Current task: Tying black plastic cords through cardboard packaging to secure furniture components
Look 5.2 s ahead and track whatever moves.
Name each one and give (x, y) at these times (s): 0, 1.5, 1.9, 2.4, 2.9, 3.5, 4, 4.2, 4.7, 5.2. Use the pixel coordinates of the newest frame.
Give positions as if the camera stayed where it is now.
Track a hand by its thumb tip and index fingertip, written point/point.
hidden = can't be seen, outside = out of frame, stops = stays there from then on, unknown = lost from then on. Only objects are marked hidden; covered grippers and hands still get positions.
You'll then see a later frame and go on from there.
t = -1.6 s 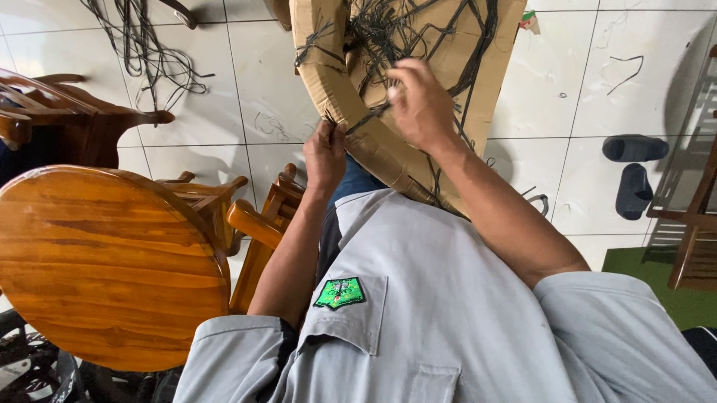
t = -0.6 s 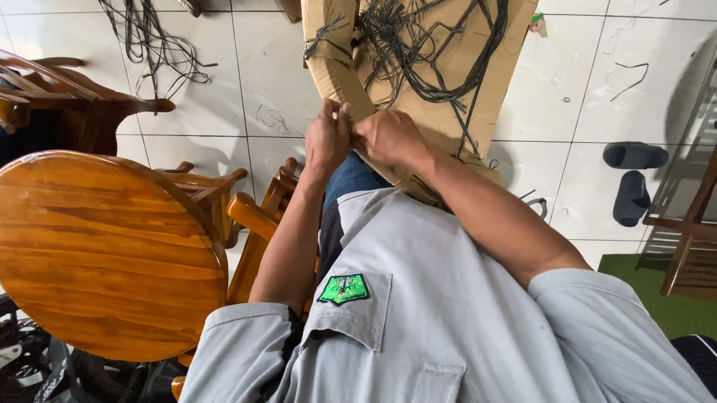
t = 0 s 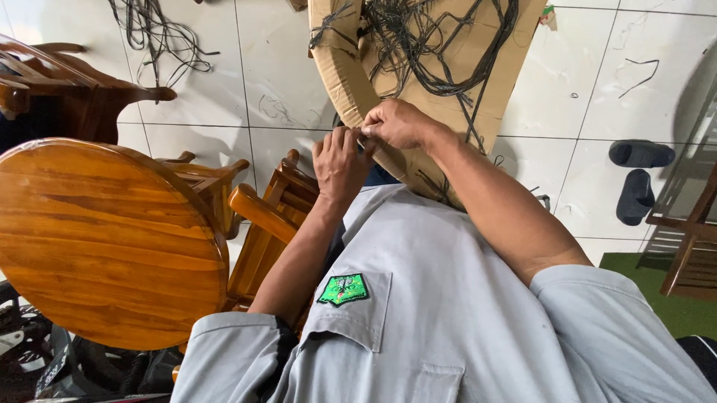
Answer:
black plastic cord: (361, 137) (354, 132) (361, 125) (357, 129) (365, 124) (376, 117) (380, 119) (373, 114) (351, 111) (347, 106)
left hand: (376, 141)/(358, 134) (355, 135)/(349, 141) (348, 123)/(355, 121) (353, 132)/(354, 132) (350, 141)/(347, 148) (361, 118)/(364, 122) (373, 129)/(375, 120) (370, 130)/(369, 126) (367, 120)/(365, 123) (362, 112)/(359, 121)
right hand: (368, 136)/(369, 139) (363, 131)/(367, 134) (364, 130)/(364, 134) (366, 128)/(368, 129) (386, 114)/(389, 116) (432, 113)/(433, 125) (399, 113)/(404, 126) (398, 81)/(386, 91) (372, 116)/(367, 119) (367, 114)/(373, 120)

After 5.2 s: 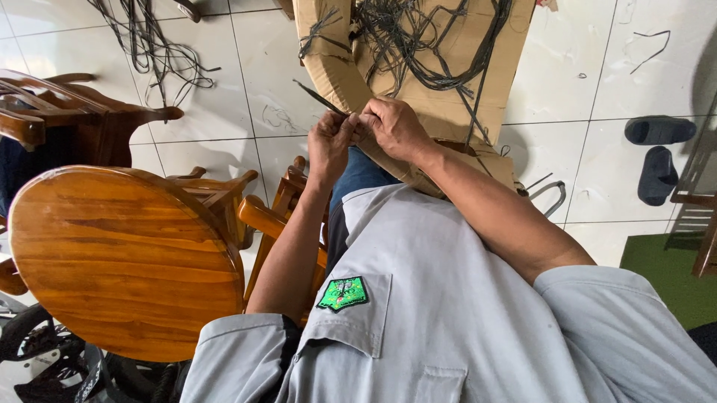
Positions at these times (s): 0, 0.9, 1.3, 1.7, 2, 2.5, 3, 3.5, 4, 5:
black plastic cord: (339, 112) (343, 108) (342, 108) (343, 109) (343, 108) (349, 108) (348, 105) (356, 108) (348, 108) (358, 127)
left hand: (355, 117)/(353, 125) (353, 112)/(357, 125) (354, 112)/(356, 123) (353, 111)/(356, 122) (352, 110)/(355, 121) (361, 114)/(361, 122) (359, 116)/(361, 123) (347, 110)/(345, 109) (356, 128)/(339, 110) (363, 132)/(354, 132)
right hand: (360, 118)/(367, 123) (358, 120)/(360, 121) (361, 115)/(357, 117) (365, 117)/(362, 119) (363, 116)/(361, 120) (368, 109)/(374, 122) (359, 111)/(357, 103) (361, 120)/(362, 120) (359, 119)/(356, 117) (360, 129)/(361, 132)

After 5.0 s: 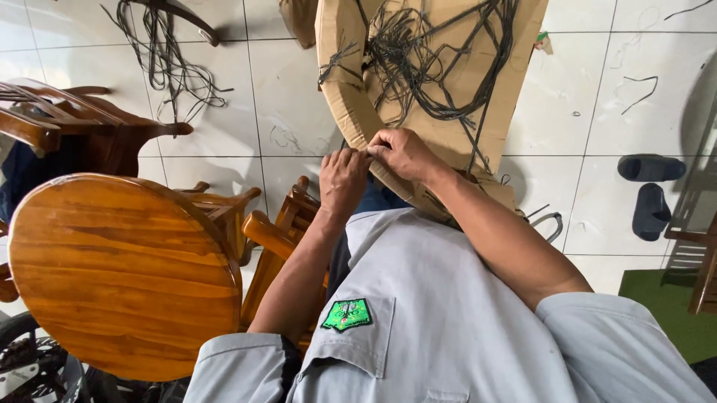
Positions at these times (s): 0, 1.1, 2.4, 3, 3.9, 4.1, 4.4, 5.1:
black plastic cord: (367, 152) (379, 141) stops
black plastic cord: hidden hidden hidden hidden (407, 93) (404, 98) (406, 89) (576, 80)
left hand: (372, 158)/(364, 157) (358, 92)/(332, 90) (345, 85)/(331, 88) (346, 87)/(328, 93) (355, 79)/(336, 94) (356, 78)/(338, 93) (355, 81)/(338, 95) (354, 100)/(327, 96)
right hand: (370, 154)/(371, 157) (410, 164)/(405, 156) (455, 123)/(456, 115) (487, 95)/(486, 94) (409, 109)/(404, 102) (410, 111)/(404, 99) (422, 76)/(414, 79) (613, 117)/(596, 79)

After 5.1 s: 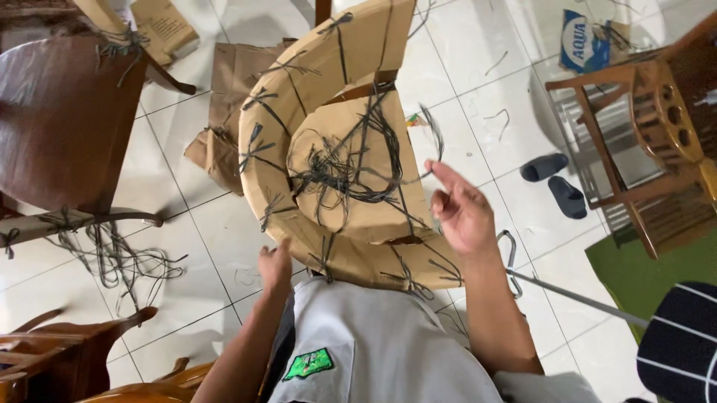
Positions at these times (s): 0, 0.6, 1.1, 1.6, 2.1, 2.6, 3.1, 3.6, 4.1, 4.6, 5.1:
black plastic cord: (426, 171) (408, 184) (397, 172) (410, 178) (389, 196) (387, 208) (374, 256) (377, 244) (485, 244) (451, 280) (442, 262)
left hand: (294, 234)/(272, 238) (347, 196)/(346, 200) (250, 163)/(254, 176) (228, 156)/(239, 170) (220, 175)/(223, 183) (208, 161)/(217, 169) (364, 221)/(383, 222) (303, 226)/(306, 253) (409, 272)/(410, 281) (447, 285)/(445, 287) (423, 274)/(424, 289)
right hand: (458, 185)/(437, 165) (498, 208)/(482, 170) (561, 204)/(558, 176) (583, 213)/(576, 191) (585, 219)/(575, 209) (573, 226)/(584, 212) (388, 269)/(385, 251) (449, 256)/(448, 248) (550, 209)/(548, 225) (466, 285)/(446, 267) (463, 255)/(460, 254)

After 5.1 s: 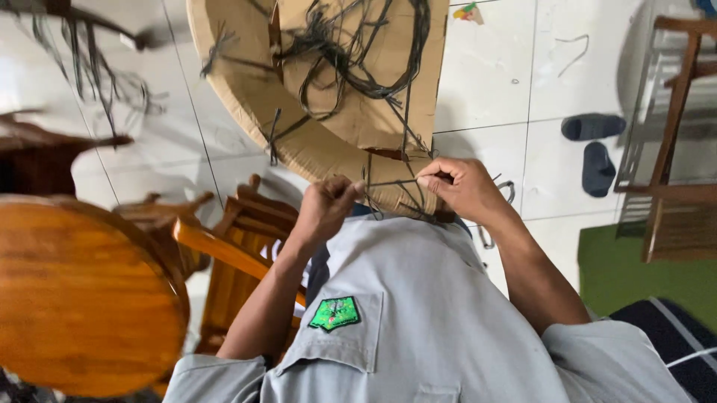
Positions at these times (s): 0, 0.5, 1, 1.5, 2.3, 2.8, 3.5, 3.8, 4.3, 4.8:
black plastic cord: (392, 182) (423, 85) (356, 135) (352, 136) (340, 139) (337, 182) (330, 155) (331, 164) stops
left hand: (363, 188)/(359, 205) (295, 193)/(306, 205) (339, 181)/(345, 183) (346, 159)/(349, 160) (309, 196)/(314, 200) (316, 175)/(320, 178) (331, 169)/(337, 181) (333, 170)/(336, 180) (328, 177)/(330, 185) (322, 174)/(324, 183)
right hand: (421, 183)/(419, 181) (461, 87)/(458, 87) (361, 132)/(364, 130) (352, 142)/(359, 143) (375, 122)/(373, 135) (342, 168)/(347, 170) (347, 120)/(341, 112) (329, 146)/(325, 157) (341, 123)/(352, 143) (346, 144)/(338, 125)

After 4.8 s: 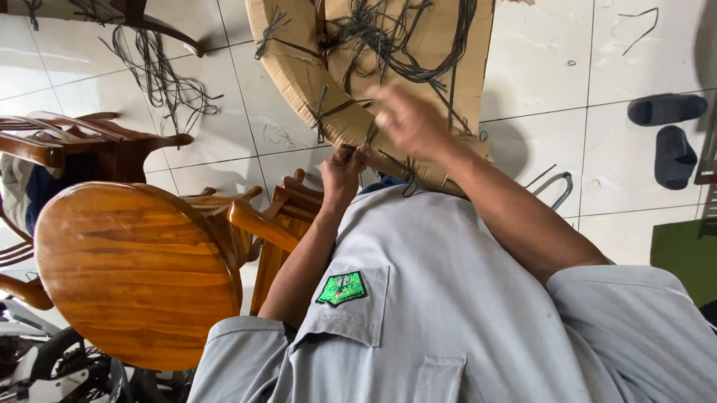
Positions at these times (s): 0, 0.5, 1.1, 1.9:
black plastic cord: (370, 134) (362, 146) (359, 150) (364, 159)
left hand: (362, 150)/(364, 160) (349, 142)/(356, 157) (354, 133)/(352, 143) (375, 164)/(359, 165)
right hand: (385, 114)/(377, 95) (366, 152)/(366, 138) (362, 158)/(373, 160) (367, 156)/(369, 161)

